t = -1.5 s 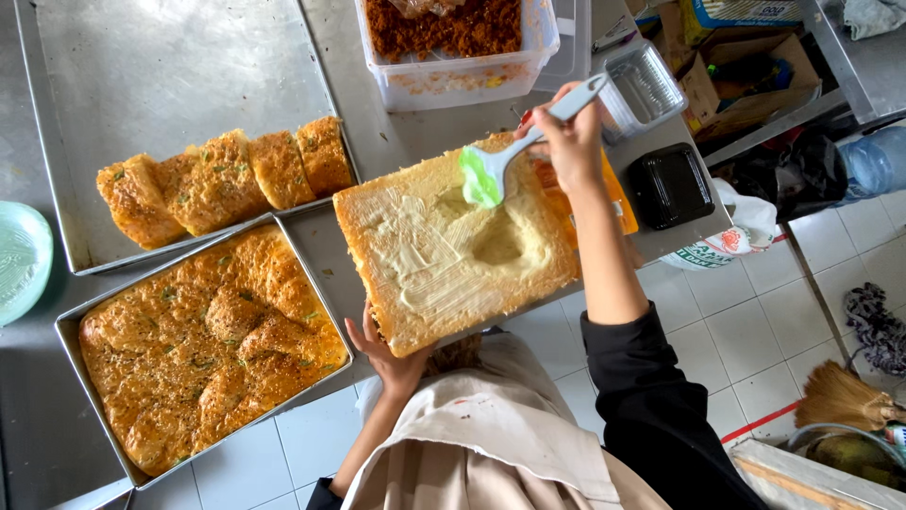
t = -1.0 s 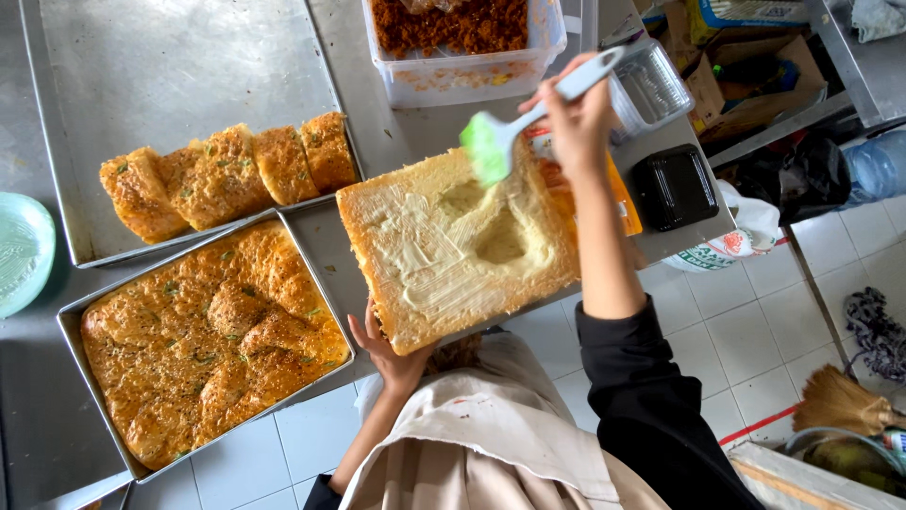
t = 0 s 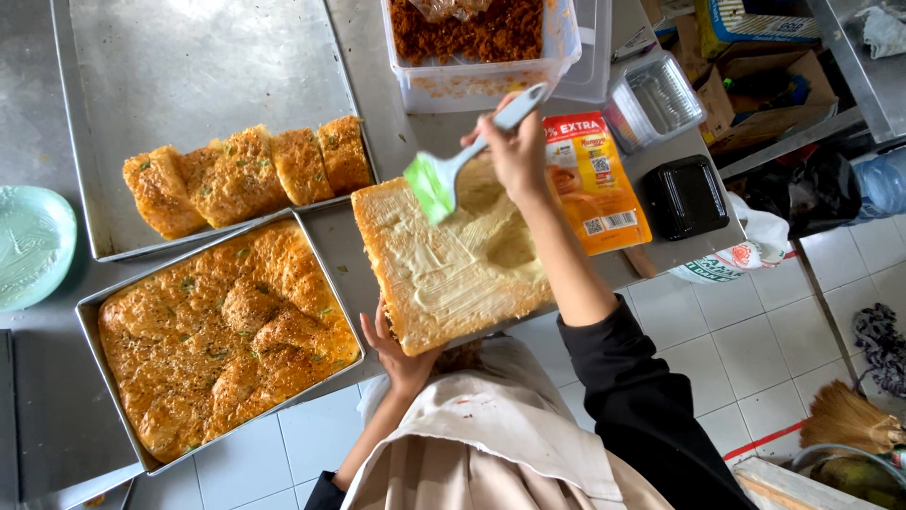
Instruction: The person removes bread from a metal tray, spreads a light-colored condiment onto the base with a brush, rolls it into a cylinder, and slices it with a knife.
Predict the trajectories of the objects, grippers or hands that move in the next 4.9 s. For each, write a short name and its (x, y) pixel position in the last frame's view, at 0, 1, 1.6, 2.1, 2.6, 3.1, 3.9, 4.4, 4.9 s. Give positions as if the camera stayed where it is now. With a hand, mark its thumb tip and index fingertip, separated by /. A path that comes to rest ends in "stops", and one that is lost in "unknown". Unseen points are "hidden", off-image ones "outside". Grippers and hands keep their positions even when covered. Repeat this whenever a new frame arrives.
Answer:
grey brush with green silicone bristles: (470, 150) (458, 235) (482, 173) (498, 146) (392, 149) (389, 172) (377, 258) (441, 304) (521, 288)
right hand: (492, 111)/(506, 106) (467, 209)/(478, 201) (491, 147)/(503, 144) (508, 112)/(519, 103) (383, 146)/(382, 146) (375, 168)/(383, 168) (372, 270)/(370, 271) (450, 289)/(456, 289) (523, 271)/(533, 270)

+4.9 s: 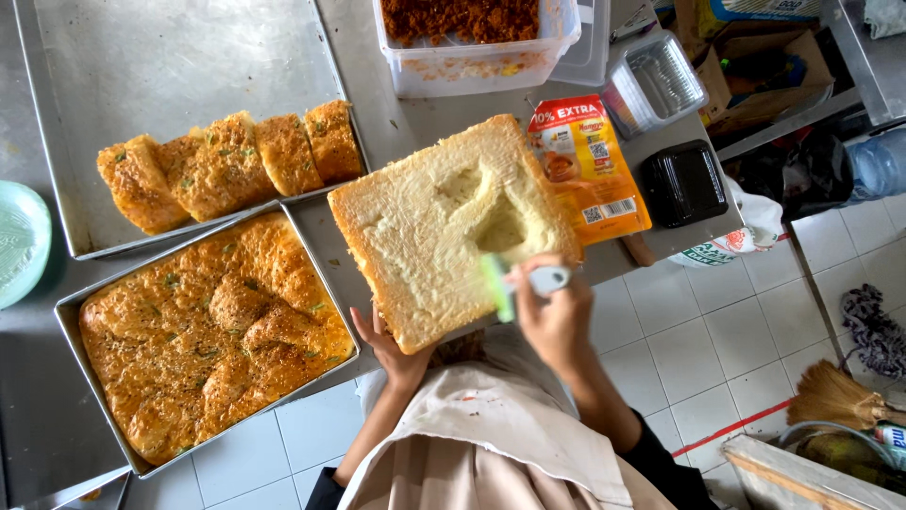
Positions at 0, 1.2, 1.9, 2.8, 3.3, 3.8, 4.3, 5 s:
grey brush with green silicone bristles: (521, 282) (541, 230) (500, 215) (576, 149) (537, 127) (547, 192) (602, 251) (644, 307)
right hand: (523, 264)/(532, 263) (542, 225)/(548, 229) (515, 196)/(522, 194) (573, 132)/(582, 138) (537, 132)/(536, 130) (550, 228)/(552, 218) (609, 286)/(609, 276) (658, 340)/(659, 331)

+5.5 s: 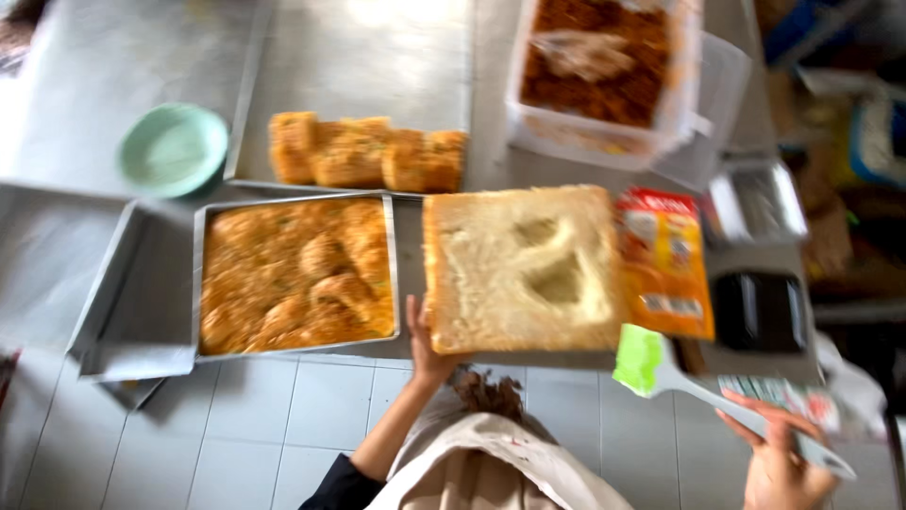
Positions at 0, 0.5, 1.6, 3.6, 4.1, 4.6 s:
grey brush with green silicone bristles: (719, 402) (652, 335) (655, 331) hidden hidden hidden
left hand: (480, 346)/(414, 301) (479, 353)/(409, 308) (483, 354)/(413, 308) (458, 331)/(449, 276) (456, 325)/(450, 274) (456, 320)/(450, 275)
right hand: (775, 421)/(761, 428) (694, 315)/(677, 329) (664, 326)/(680, 326) unknown

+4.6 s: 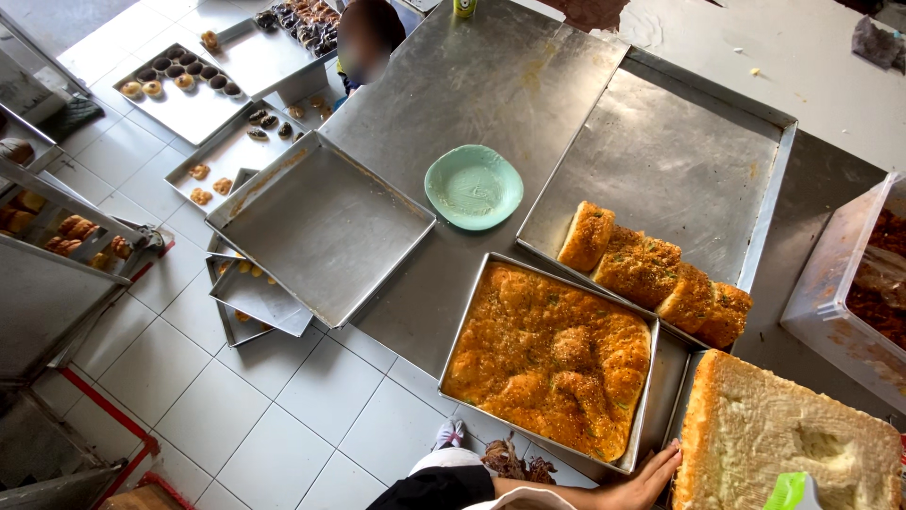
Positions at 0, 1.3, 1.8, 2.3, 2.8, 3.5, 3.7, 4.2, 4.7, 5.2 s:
grey brush with green silicone bristles: hidden outside outside (833, 441) outside outside outside (568, 201) (516, 202) (516, 202)
left hand: (677, 508)/(683, 452) outside/(667, 443) outside/(694, 469) outside/(700, 475) outside/(700, 479) outside/(692, 473) outside/(687, 474) outside outside/(676, 500) outside/(690, 480)

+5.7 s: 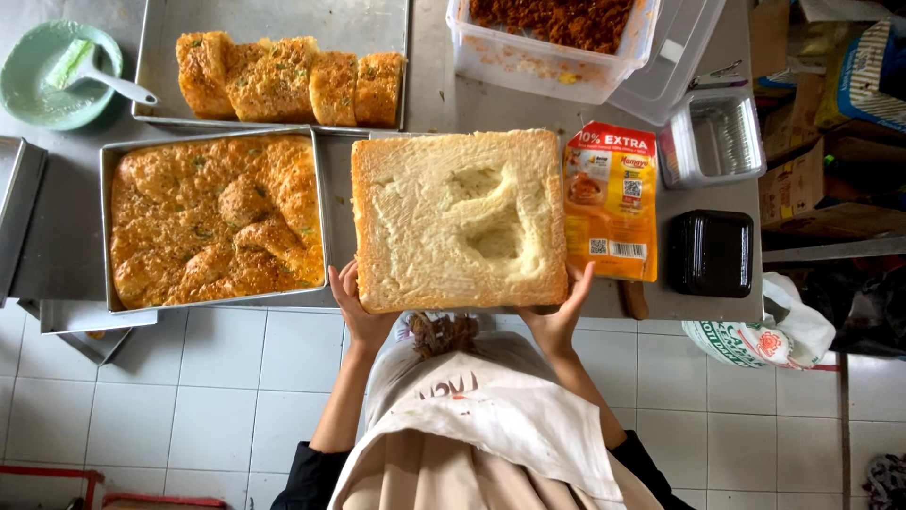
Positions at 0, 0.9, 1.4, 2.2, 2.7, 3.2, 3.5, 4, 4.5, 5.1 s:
bread sheet with pale underside and golden crust: (460, 221) (461, 199) (463, 195) (463, 198) (457, 194) (464, 191) (464, 189) (463, 186) (453, 210) (450, 160)
left hand: (413, 295)/(330, 269) (419, 259)/(438, 261) (432, 249)/(448, 239) (421, 242)/(446, 231) (438, 243)/(442, 211) (439, 235)/(449, 198) (432, 236)/(433, 186) (431, 232)/(431, 176) (408, 234)/(421, 185) (400, 216)/(400, 108)
right hand: (509, 300)/(592, 266) (536, 251)/(510, 261) (506, 254)/(504, 241) (493, 251)/(490, 235) (486, 242)/(483, 204) (480, 238)/(483, 200) (482, 233)/(478, 188) (486, 205)/(474, 176) (491, 218)/(469, 186) (469, 185)/(470, 116)

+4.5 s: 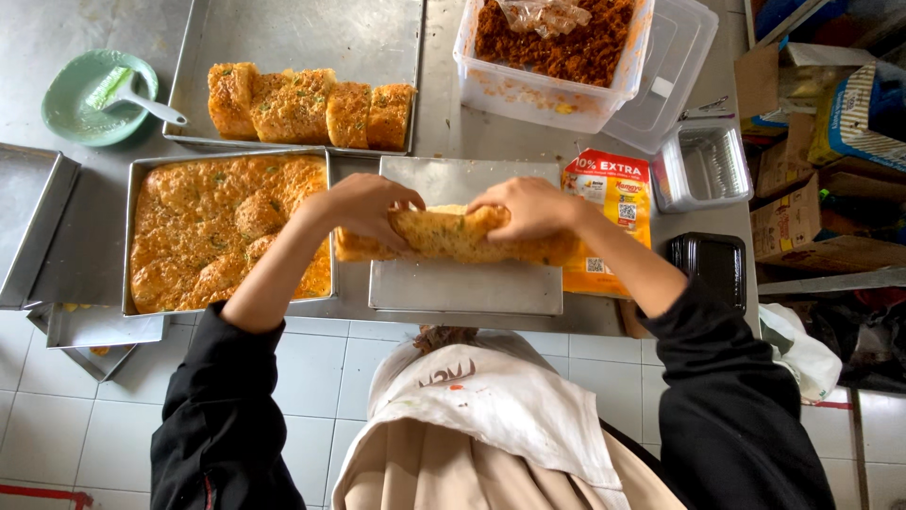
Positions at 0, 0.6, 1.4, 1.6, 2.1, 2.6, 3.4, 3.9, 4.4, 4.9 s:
bread sheet with pale underside and golden crust: (453, 235) (451, 188) (459, 232) (464, 232) (467, 238) (470, 245) stops
orange and red condiment pouch: (609, 215) (609, 215) (609, 215) (609, 215) (609, 215) (609, 215) (609, 215) (604, 227) (628, 190) (539, 86)
left hand: (408, 258)/(423, 211) (402, 240)/(405, 139) (406, 267)/(428, 188) (413, 271)/(435, 195) (434, 283)/(450, 197) (418, 303)/(437, 200) (396, 298)/(394, 200) (424, 275)/(389, 202) (401, 279)/(373, 237) (389, 287)/(354, 248)
right hand: (488, 244)/(468, 213) (468, 212)/(471, 148) (494, 273)/(475, 194) (493, 284)/(482, 199) (477, 283)/(467, 203) (503, 298)/(491, 206) (528, 297)/(512, 212) (628, 248)/(658, 245) (652, 186)/(654, 194) (596, 88)/(586, 80)

